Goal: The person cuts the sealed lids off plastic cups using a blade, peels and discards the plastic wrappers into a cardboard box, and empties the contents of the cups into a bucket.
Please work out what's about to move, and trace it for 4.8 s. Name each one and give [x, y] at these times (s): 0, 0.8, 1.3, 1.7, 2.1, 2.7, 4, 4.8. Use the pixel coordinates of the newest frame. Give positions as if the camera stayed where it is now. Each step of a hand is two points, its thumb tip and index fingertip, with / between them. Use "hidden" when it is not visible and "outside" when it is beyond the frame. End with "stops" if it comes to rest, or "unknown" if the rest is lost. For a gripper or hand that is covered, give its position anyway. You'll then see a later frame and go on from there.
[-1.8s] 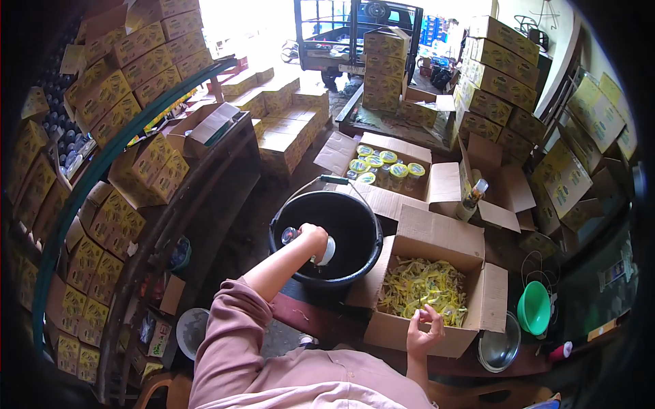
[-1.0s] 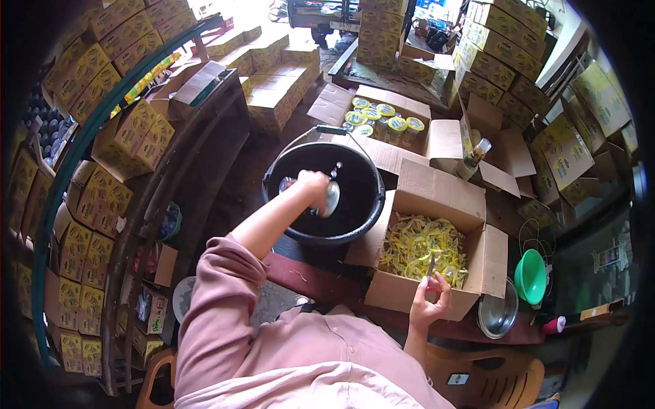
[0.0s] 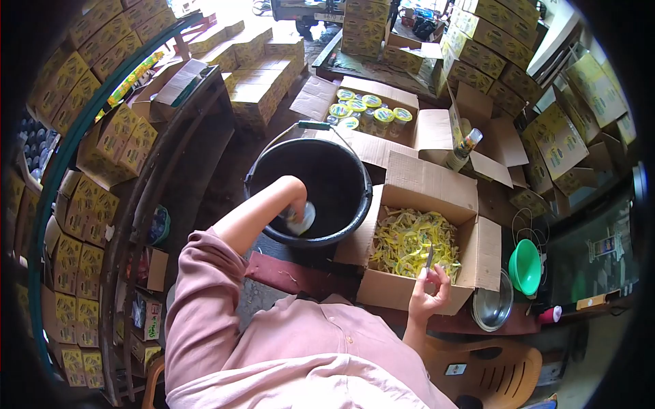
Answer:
clear plastic cup with yellow rim: [296, 216] [293, 221] [305, 215] [395, 215] [440, 267] [473, 268] [487, 251] [475, 255]
small metal blade: [429, 259] [443, 277] [470, 285] [456, 287] [466, 278] [485, 267] [496, 249] [491, 247]
yellow printed lid film: [306, 217] [303, 224] [316, 216] [404, 209] [446, 264] [476, 263] [488, 247] [478, 249]
left hand: [299, 229]/[287, 217] [297, 233]/[283, 220] [306, 229]/[298, 213] [392, 230]/[394, 204] [437, 286]/[444, 257] [471, 282]/[474, 258] [485, 258]/[489, 240] [480, 269]/[479, 251]
right hand: [425, 271]/[435, 265] [437, 289]/[447, 285] [464, 298]/[473, 294] [450, 299]/[456, 294] [471, 290]/[475, 287] [489, 280]/[492, 271] [503, 262]/[505, 255] [496, 256]/[499, 251]

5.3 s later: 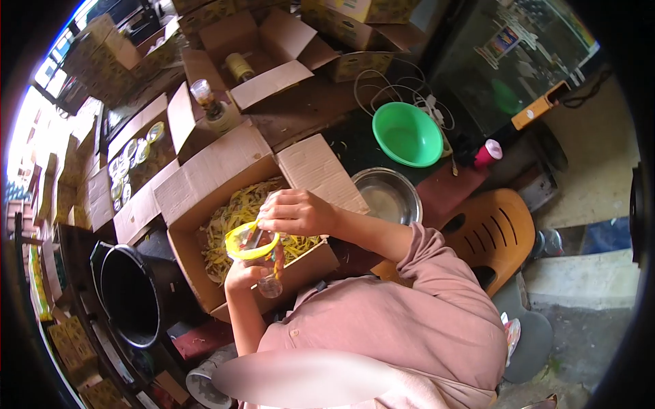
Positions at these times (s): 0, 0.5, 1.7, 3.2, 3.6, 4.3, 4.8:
clear plastic cup with yellow rim: [258, 256] [253, 232] [247, 266] [252, 261] [250, 262] [256, 258] [250, 227]
small metal blade: [254, 236] [250, 222] [250, 221] [251, 229] [248, 226] [248, 218] [253, 205]
yellow printed lid film: [252, 240] [252, 226] [253, 241] [268, 240] [266, 241] [262, 239] [264, 221]
left hand: [266, 274]/[275, 241] [272, 239]/[244, 215] [229, 268]/[274, 248] [255, 277]/[277, 257] [241, 274]/[277, 265] [232, 266]/[290, 247] [278, 229]/[237, 209]
right hand: [274, 232]/[267, 225] [272, 217]/[261, 213] [257, 227]/[251, 220] [264, 227]/[239, 213] [260, 226]/[237, 214] [259, 224]/[239, 212] [262, 205]/[237, 196]

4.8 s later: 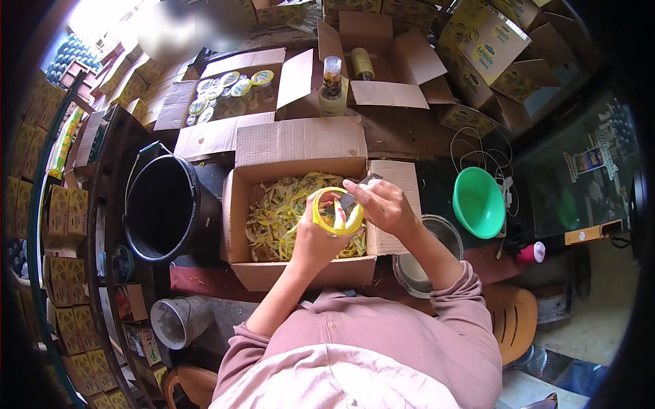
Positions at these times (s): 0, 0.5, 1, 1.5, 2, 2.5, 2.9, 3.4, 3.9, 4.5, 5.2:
clear plastic cup with yellow rim: [336, 214] [346, 220] [309, 204] [272, 204] [280, 192] [268, 196] [253, 225] [214, 254] [207, 252] [211, 242] [214, 244]
small metal blade: [353, 196] [357, 194] [377, 184] [363, 198] [353, 209] [342, 212] [322, 211] [241, 250] [230, 248] [229, 225] [235, 230]
yellow printed lid film: [353, 216] [352, 215] [367, 193] hidden hidden hidden hidden hidden hidden hidden hidden
left hand: [358, 228]/[333, 192] [361, 242]/[352, 205] [323, 215]/[314, 190] [289, 202]/[276, 186] [290, 191]/[277, 170] [275, 193]/[258, 176] [272, 234]/[238, 202] [233, 272]/[205, 234] [229, 270]/[198, 229] [230, 261]/[205, 222] [233, 266]/[216, 222]
right hand: [357, 201]/[347, 182] [359, 204]/[352, 186] [384, 185]/[379, 180] [368, 226]/[358, 214] [368, 223]/[357, 213] [353, 224]/[351, 213] [322, 225]/[325, 213] [242, 260]/[243, 257] [233, 259]/[229, 256] [235, 240]/[225, 232] [241, 244]/[235, 237]

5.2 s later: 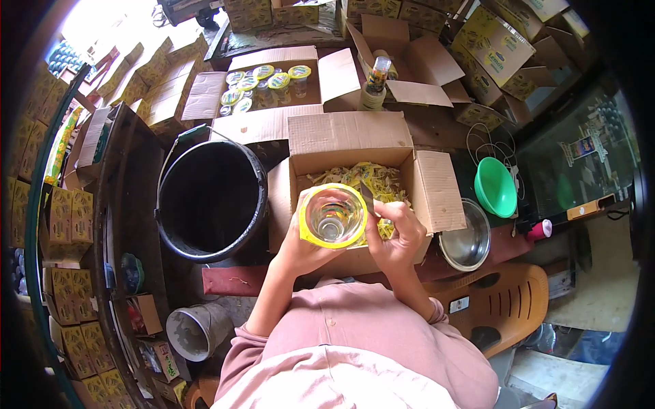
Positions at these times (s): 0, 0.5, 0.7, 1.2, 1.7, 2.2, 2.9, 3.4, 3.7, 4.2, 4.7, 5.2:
left hand: [354, 239]/[337, 194] [352, 250]/[345, 207] [351, 254]/[345, 209] [351, 247]/[340, 207] [349, 243]/[331, 193] [358, 233]/[335, 191] [354, 237]/[339, 197] [357, 244]/[344, 201] [352, 238]/[341, 196] [355, 247]/[346, 202] [357, 250]/[347, 204] [351, 232]/[335, 188]

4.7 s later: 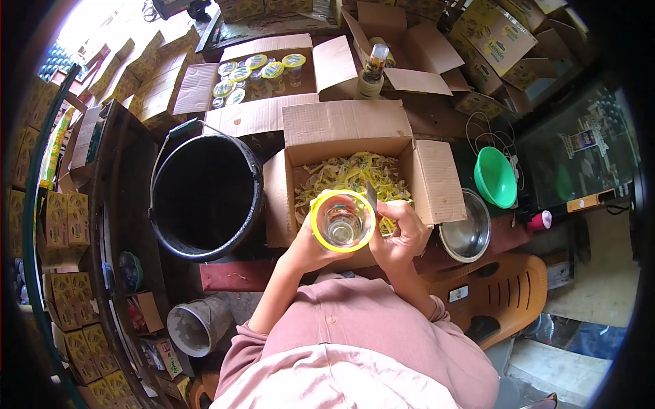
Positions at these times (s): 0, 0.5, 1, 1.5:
clear plastic cup with yellow rim: [342, 222] [339, 209] stops
left hand: [357, 247]/[346, 200] [351, 228]/[334, 183] [356, 232]/[332, 187] [352, 238]/[336, 188]

